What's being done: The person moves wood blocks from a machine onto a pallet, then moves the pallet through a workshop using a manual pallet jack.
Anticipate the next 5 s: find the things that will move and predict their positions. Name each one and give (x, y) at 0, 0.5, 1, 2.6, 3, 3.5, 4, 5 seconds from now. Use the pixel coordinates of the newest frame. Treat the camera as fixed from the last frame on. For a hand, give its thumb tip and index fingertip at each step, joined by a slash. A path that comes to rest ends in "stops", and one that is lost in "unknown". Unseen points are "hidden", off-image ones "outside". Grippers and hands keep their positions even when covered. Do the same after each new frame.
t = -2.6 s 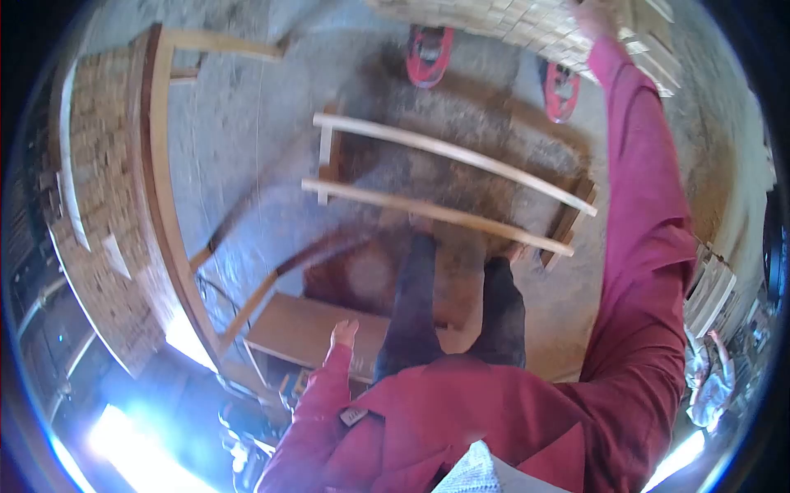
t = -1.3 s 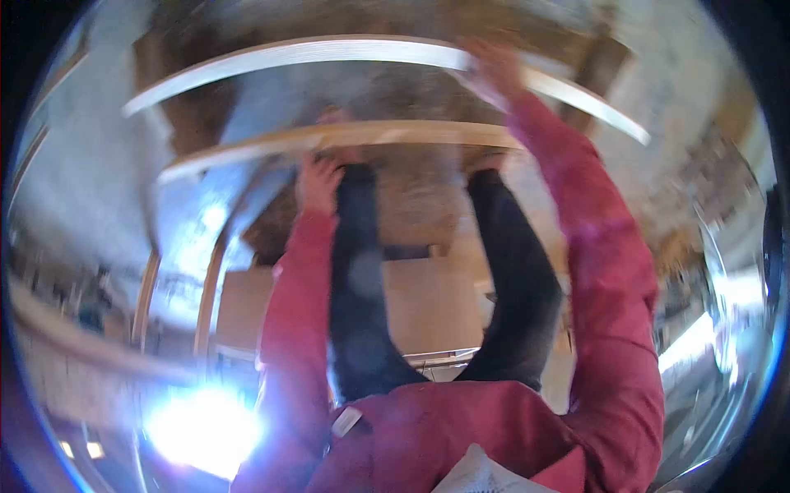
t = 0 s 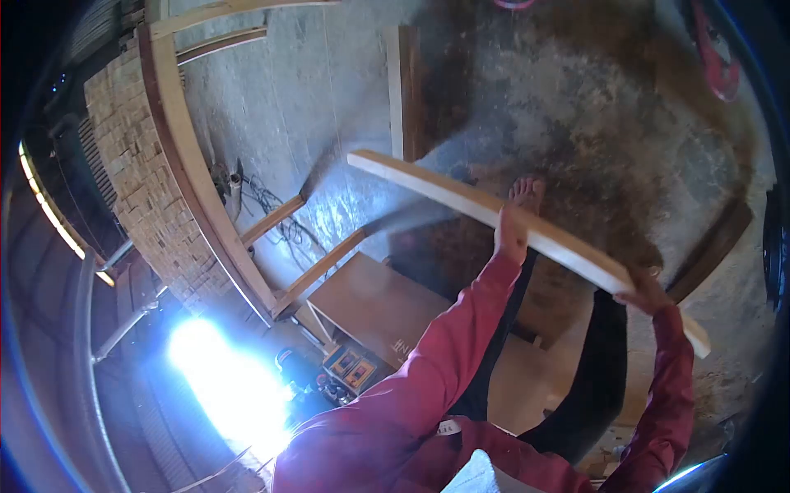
long pale wooden slat: (549, 237) (508, 299) (418, 295) (391, 276) (289, 205) (276, 191) (276, 191) hidden
long pale wooden slat: (546, 246) (469, 364) (351, 373) (327, 324) (246, 276) (268, 173) (287, 118) (287, 118)
left hand: (509, 207)/(515, 199) (433, 281)/(465, 275) (323, 361)/(377, 344) (292, 281)/(306, 279) (277, 294)/(291, 281) (375, 361)/(379, 356) (328, 333)/(336, 307) unknown
right hand: (620, 301)/(628, 267) outside/(586, 461) outside (339, 432)/(357, 427) (217, 286)/(205, 264) (510, 469)/(541, 470) (584, 490)/(609, 466) unknown

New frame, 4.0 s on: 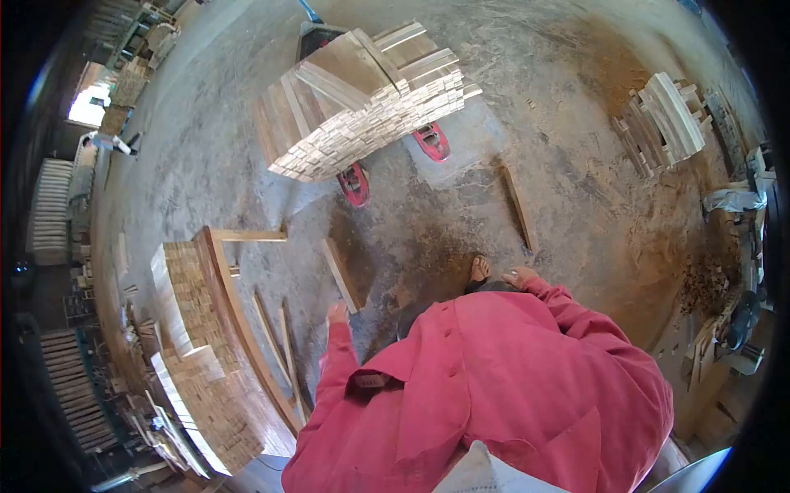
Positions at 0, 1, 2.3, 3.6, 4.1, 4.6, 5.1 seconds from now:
red pallet jack with white handle: (323, 47) (323, 47) (323, 47) (323, 47) (323, 47) outside outside
stack of pale wood blocks: (364, 101) (364, 101) (364, 101) (364, 101) (364, 101) (364, 101) outside
left hand: (345, 300)/(345, 299) (449, 75)/(436, 76) outside outside outside outside outside
right hand: (501, 278)/(511, 272) (547, 195)/(551, 206) (537, 1)/(546, 9) outside outside outside outside

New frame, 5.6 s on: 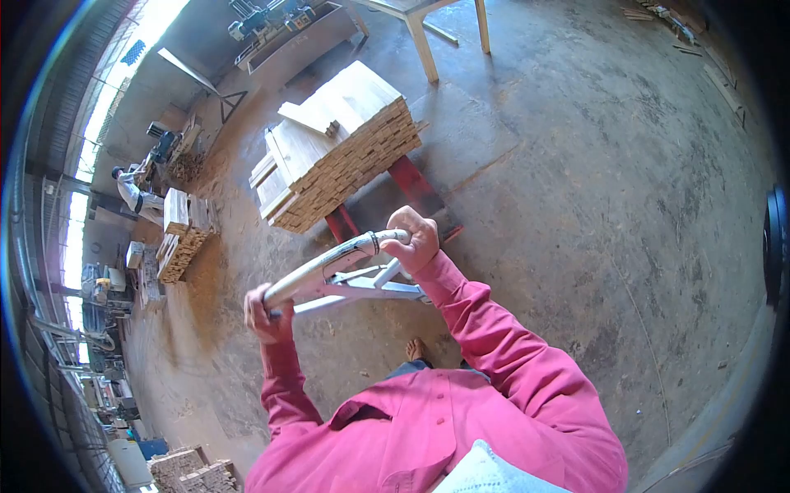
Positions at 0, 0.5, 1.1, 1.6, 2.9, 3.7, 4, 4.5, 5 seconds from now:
red pallet jack with white handle: (401, 253) (381, 248) (352, 268) (340, 254) (367, 220) (330, 225) (333, 219) (337, 218) (330, 229)
stack of pale wood blocks: (333, 145) (296, 165) (247, 233) (242, 220) (329, 162) (280, 192) (275, 185) (289, 174) (319, 145)
left hand: (287, 294)/(269, 287) (306, 302)/(285, 294) (300, 300)/(279, 292) (272, 264)/(261, 258) (256, 235)/(251, 231) (268, 222)/(263, 222) (267, 216)/(263, 218) (266, 215)/(263, 214) (281, 257)/(266, 249)
right hand: (373, 248)/(393, 229) (380, 185)/(379, 193) (388, 185)/(375, 187) (369, 158)/(359, 166) (313, 201)/(319, 204) (319, 210)/(321, 210) stops

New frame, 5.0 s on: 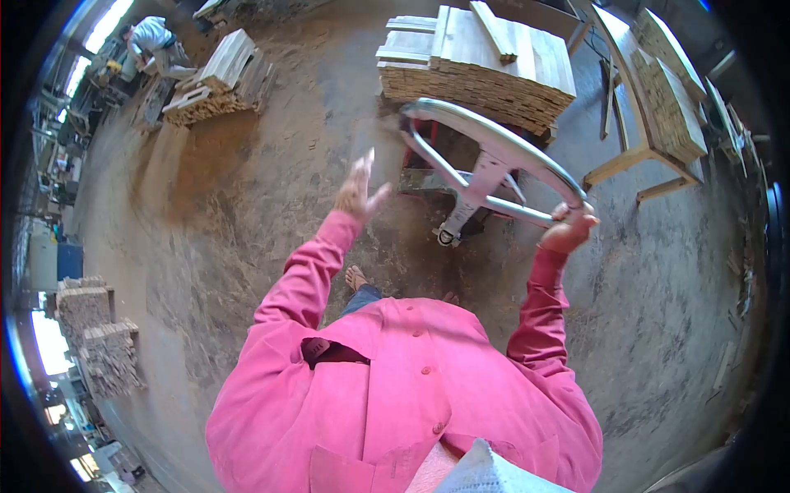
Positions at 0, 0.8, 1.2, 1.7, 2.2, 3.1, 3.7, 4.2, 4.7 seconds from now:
red pallet jack with white handle: (463, 191) (449, 179) stops
short brown wooden beam: hidden (399, 93) (399, 93) (399, 93) (399, 93) (389, 111) (397, 115) hidden hidden
left hand: (388, 189)/(370, 150) (269, 220)/(266, 218) (244, 175)/(242, 176) (270, 125)/(270, 127) (320, 48)/(318, 52) (390, 71)/(390, 77) (393, 77)/(392, 81) (319, 81)/(312, 84) (332, 32)/(335, 33)
right hand: (595, 218)/(567, 205) (414, 227)/(427, 238) (340, 105)/(349, 110) (368, 100)/(373, 116) (354, 59)/(366, 67) (365, 86)/(374, 89) (366, 86)/(375, 88) (363, 83)/(372, 91) (312, 103)/(308, 117)

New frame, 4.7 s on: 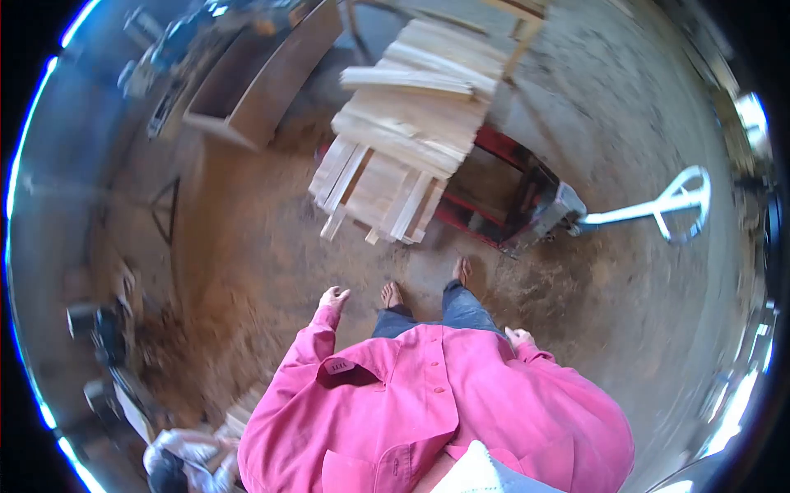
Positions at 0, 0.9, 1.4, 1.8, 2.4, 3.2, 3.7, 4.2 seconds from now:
left hand: (351, 291)/(338, 287) (561, 308)/(558, 289) (586, 286)/(580, 276) (634, 257)/(622, 249) (647, 224)/(638, 221) (655, 153)/(644, 153) (636, 158)/(628, 167) (584, 78)/(574, 84)
right hand: (506, 329)/(512, 336) (571, 374)/(567, 379) (598, 363)/(594, 370) (631, 329)/(628, 335) (689, 248)/(688, 255) (669, 150)/(671, 154) (639, 91)/(639, 95) (590, 61)/(591, 67)

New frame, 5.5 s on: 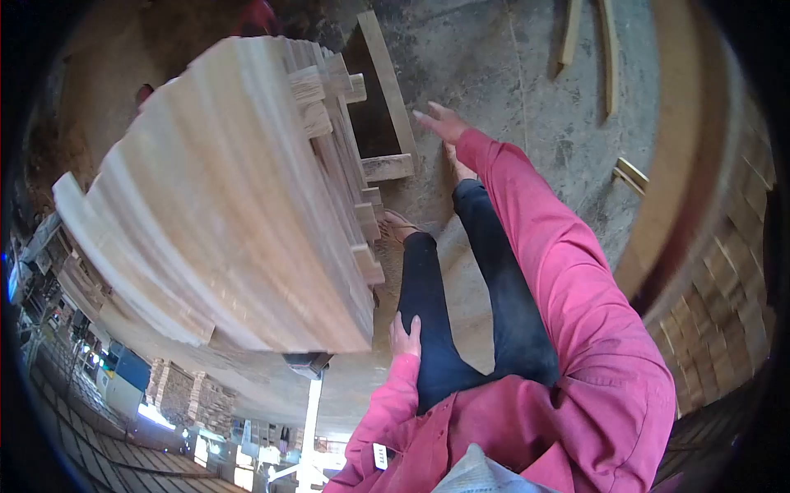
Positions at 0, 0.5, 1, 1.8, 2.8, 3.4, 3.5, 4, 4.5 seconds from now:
red pallet jack with white handle: (309, 364) (309, 364) (309, 364) (309, 364) (309, 364) (309, 364) (309, 364) (335, 489) (337, 481)
short pale wooden beam: (388, 86) (390, 90) (369, 107) (359, 108) hidden hidden hidden hidden hidden
left hand: (418, 318)/(399, 311) (408, 309)/(391, 305) (407, 304)/(390, 302) (417, 309)/(398, 308) (389, 463)/(400, 458) outside outside outside outside
right hand: (414, 115)/(431, 103) (384, 93)/(386, 90) (363, 113)/(368, 107) (387, 122)/(405, 105) (455, 366)/(474, 359) (475, 419)/(488, 396) (481, 418)/(494, 395) (498, 414)/(511, 392) (480, 420)/(493, 399)

